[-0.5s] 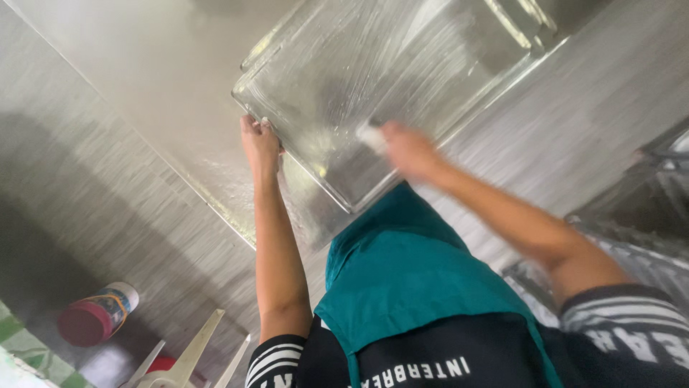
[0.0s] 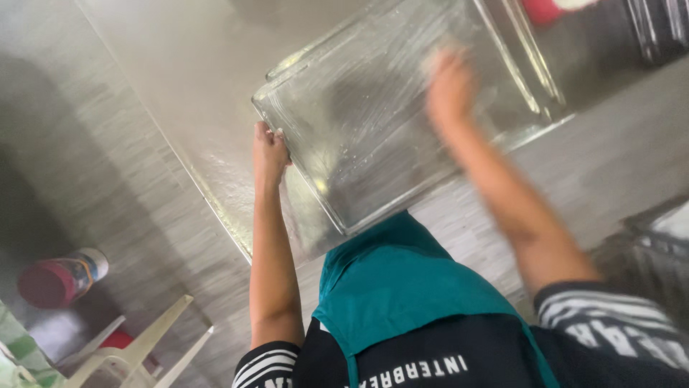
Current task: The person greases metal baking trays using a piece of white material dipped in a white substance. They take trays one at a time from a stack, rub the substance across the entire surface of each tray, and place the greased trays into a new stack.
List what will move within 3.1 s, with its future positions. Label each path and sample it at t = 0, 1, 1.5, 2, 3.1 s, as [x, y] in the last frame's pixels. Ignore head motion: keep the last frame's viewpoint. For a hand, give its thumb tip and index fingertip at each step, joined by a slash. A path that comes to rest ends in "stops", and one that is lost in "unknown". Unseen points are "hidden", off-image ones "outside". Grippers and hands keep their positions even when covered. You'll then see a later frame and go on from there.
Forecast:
metal baking tray: [396, 108] [385, 106] [391, 114] [379, 102] outside
white greasing pad: [444, 54] [301, 140] [487, 61] [308, 189] [539, 155]
left hand: [279, 132]/[273, 130] [262, 134]/[266, 127] [276, 136]/[269, 123] [260, 128]/[251, 118] outside
right hand: [439, 78]/[445, 58] [311, 149]/[309, 136] [483, 82]/[496, 63] [321, 192]/[321, 177] [538, 156]/[546, 148]

